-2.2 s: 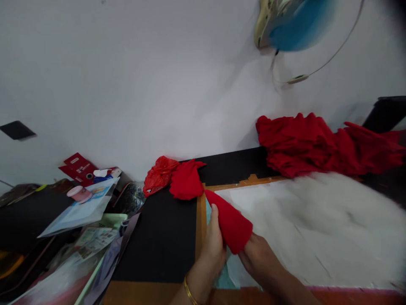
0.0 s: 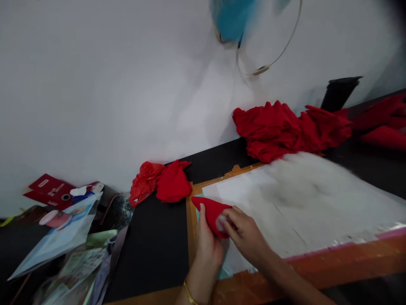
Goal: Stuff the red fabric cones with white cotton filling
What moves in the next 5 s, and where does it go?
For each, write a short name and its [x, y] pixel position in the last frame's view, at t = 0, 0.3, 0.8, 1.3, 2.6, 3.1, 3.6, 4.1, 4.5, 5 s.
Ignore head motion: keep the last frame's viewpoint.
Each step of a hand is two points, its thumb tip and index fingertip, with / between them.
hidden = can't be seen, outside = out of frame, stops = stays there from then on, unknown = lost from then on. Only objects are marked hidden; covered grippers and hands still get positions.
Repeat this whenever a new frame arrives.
stuffed red fabric cone: [213, 213] [216, 214] [209, 210] [211, 213] [209, 211] [222, 207] [223, 203] [216, 207] [217, 204] [213, 210]
left hand: [205, 203]/[214, 204] [208, 207]/[216, 204] [201, 205]/[211, 203] [208, 208]/[215, 206] [206, 203]/[214, 203] [223, 213]/[221, 202] [215, 213]/[212, 194] [207, 197]/[214, 195] [202, 198]/[209, 194] [205, 203]/[207, 195]
right hand: [225, 220]/[223, 224] [223, 211]/[220, 217] [224, 226]/[210, 216] [227, 234]/[215, 228] [227, 224]/[222, 225] [232, 210]/[224, 212] [235, 209]/[229, 206] [222, 209]/[212, 206] [223, 213]/[217, 208] [222, 222]/[219, 212]

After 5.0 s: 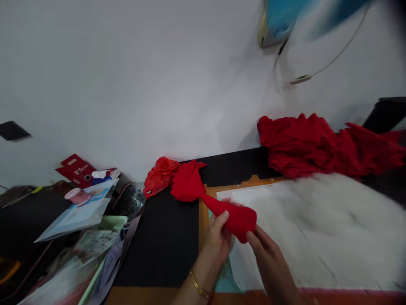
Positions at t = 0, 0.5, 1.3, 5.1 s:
stuffed red fabric cone: [233, 218] [229, 213] [243, 225] [257, 196]
left hand: [227, 210]/[228, 202] [217, 202]/[221, 202] [225, 208]/[233, 209] unknown
right hand: [244, 233]/[238, 222] [246, 229]/[238, 222] [248, 214]/[246, 214] [274, 195]/[261, 190]

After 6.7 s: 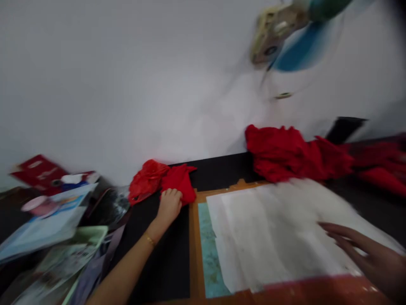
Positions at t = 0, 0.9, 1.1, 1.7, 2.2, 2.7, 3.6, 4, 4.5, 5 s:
red fabric cone: [178, 184] [227, 219] [217, 221] [226, 218] [225, 216] [225, 216] [225, 216] [227, 215] [233, 215] [244, 222]
small white cotton tuft: hidden hidden hidden hidden [284, 218] [272, 215] [255, 222] [277, 236] [243, 223] hidden
left hand: [178, 200]/[181, 201] [212, 212]/[220, 213] [205, 210]/[210, 211] [223, 230]/[223, 216] [281, 232]/[286, 210] [271, 223]/[268, 207] [258, 226]/[255, 227] [236, 240]/[236, 223] [230, 212]/[236, 210] [243, 238]/[243, 222]
right hand: [321, 227]/[314, 223] [236, 212]/[239, 208] [226, 226]/[224, 211] [285, 222]/[267, 208] [287, 216]/[284, 211] [285, 218]/[279, 217] [272, 235]/[262, 216] [275, 238]/[273, 234] [247, 228]/[246, 225] [242, 226]/[239, 228]

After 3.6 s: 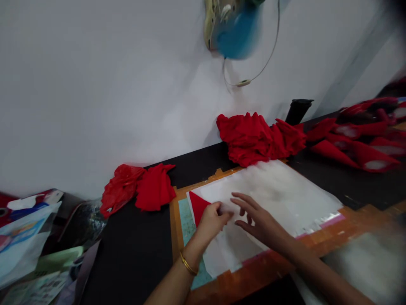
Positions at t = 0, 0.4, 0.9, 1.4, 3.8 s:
red fabric cone: [199, 207] [203, 208] [208, 207] [217, 212] [221, 240]
small white cotton tuft: [228, 209] [249, 217] [217, 213] hidden hidden
left hand: [231, 212]/[229, 213] [213, 230]/[213, 213] [206, 204]/[211, 201] [215, 228]/[214, 213] [215, 215]/[209, 210]
right hand: [243, 218]/[233, 202] [247, 219]/[245, 216] [221, 217]/[220, 214] [217, 216]/[215, 218] [188, 239]/[171, 232]

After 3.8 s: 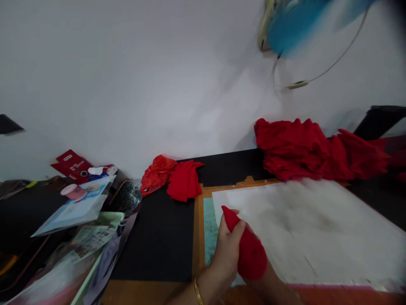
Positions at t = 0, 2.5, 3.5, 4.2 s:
red fabric cone: [247, 247] [241, 240] hidden [218, 208]
right hand: [211, 234]/[197, 222] [227, 249]/[223, 221] [324, 218]/[316, 200] [329, 219]/[313, 208]

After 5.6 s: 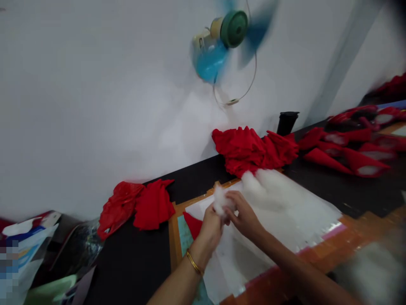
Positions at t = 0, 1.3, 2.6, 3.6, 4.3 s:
white cotton wad: [221, 201] [245, 205] [225, 205] [221, 210] [223, 211]
left hand: [226, 205]/[227, 204] [235, 204]/[238, 204] [224, 207]/[222, 199] [221, 211]/[221, 205] [222, 205]/[220, 207]
right hand: [229, 206]/[226, 195] [261, 200]/[249, 197] [235, 197]/[236, 205] [233, 207]/[230, 199] [232, 207]/[228, 202]

